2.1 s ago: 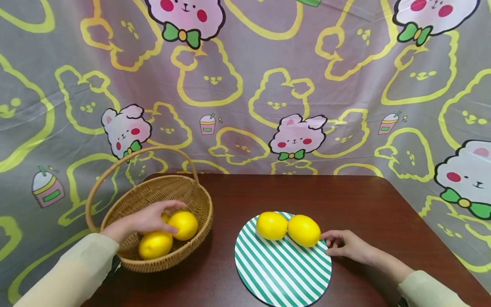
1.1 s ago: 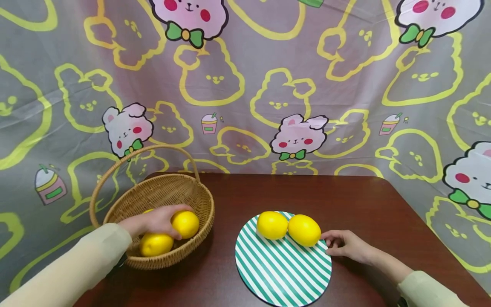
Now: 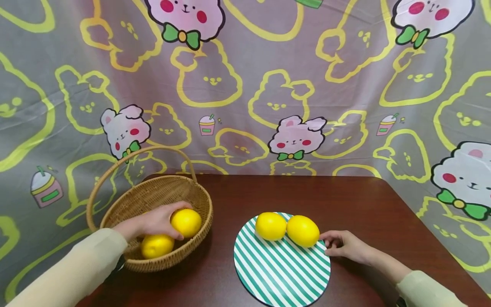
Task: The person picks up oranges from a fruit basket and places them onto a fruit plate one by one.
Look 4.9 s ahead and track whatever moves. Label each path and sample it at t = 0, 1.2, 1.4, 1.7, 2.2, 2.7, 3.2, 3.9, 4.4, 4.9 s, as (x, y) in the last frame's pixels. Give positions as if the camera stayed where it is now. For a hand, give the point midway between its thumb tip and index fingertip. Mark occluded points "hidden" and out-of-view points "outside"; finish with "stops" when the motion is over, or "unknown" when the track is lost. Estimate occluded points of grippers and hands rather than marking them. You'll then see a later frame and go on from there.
yellow citrus fruit: (186, 223) (186, 204) (191, 205) (202, 207) (221, 216) (229, 223) (242, 233) (253, 251) stops
left hand: (187, 224) (188, 204) (193, 205) (204, 206) (224, 215) (233, 223) (246, 233) (256, 253) stops

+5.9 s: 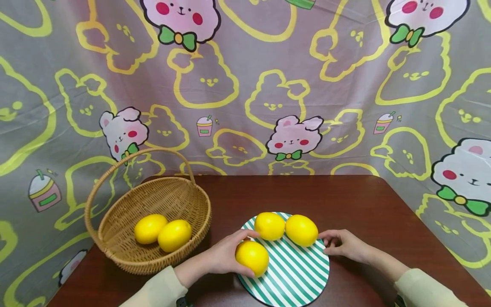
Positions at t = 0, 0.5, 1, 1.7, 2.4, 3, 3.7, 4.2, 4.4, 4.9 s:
left hand: (258, 255) (254, 250) (245, 248) (217, 233) (190, 218) (181, 223) (179, 230) (182, 236) stops

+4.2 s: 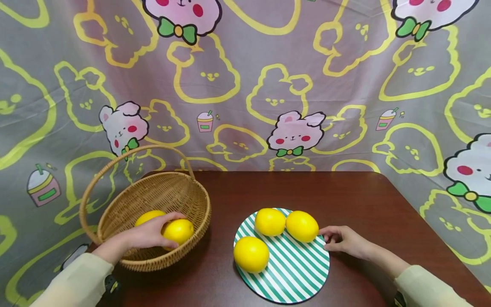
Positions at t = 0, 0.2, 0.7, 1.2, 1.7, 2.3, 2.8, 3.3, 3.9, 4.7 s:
yellow citrus fruit: (177, 232) (178, 232) (178, 233) (177, 234) (178, 224) (182, 209) (193, 211) (215, 218) (244, 224) (275, 237)
left hand: (182, 232) (182, 233) (182, 234) (182, 234) (183, 223) (186, 208) (197, 209) (219, 217) (250, 224) (280, 237)

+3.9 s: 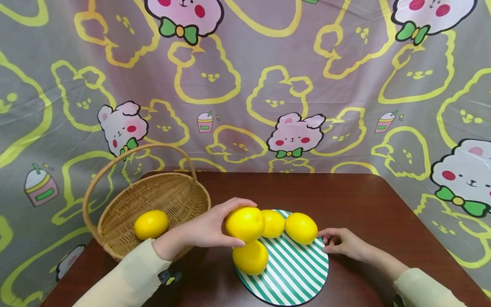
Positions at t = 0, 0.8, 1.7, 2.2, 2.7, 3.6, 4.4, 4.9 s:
yellow citrus fruit: (245, 225) (275, 238) (287, 252) (286, 256) (287, 257) (286, 261) stops
left hand: (250, 225) (281, 238) (291, 253) (290, 258) (290, 257) (288, 260) (277, 256) (254, 246)

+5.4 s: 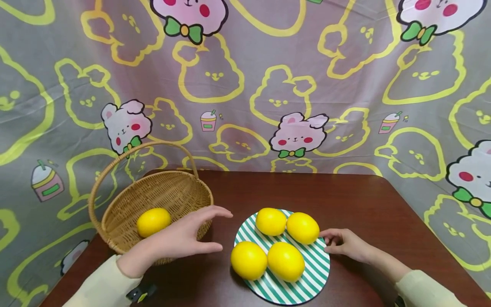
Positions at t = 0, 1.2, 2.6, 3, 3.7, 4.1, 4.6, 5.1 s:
yellow citrus fruit: (154, 223) (154, 223) (154, 223) (155, 222) (158, 230) (157, 228) (161, 217) (163, 212)
left hand: (227, 233) (177, 214) (161, 213) (161, 218) (163, 229) (162, 226) (166, 216) (168, 211)

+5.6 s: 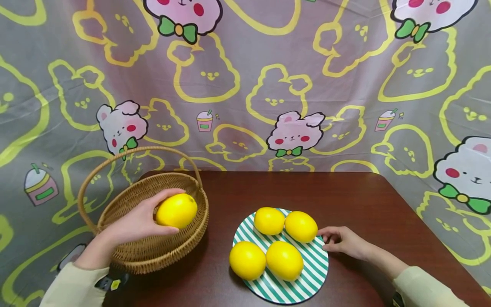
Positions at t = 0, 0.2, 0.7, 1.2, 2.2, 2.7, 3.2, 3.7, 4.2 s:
yellow citrus fruit: (248, 260) (248, 260) (248, 260) (248, 260) (249, 258) (251, 251) (250, 244) (249, 240) (248, 238)
yellow citrus fruit: (176, 211) (186, 215) (210, 236) (217, 265) (232, 285) (239, 283) (250, 282) (255, 279) (261, 275)
left hand: (181, 211) (191, 215) (216, 235) (222, 266) (237, 287) (243, 286) (254, 285) (260, 280) (264, 277)

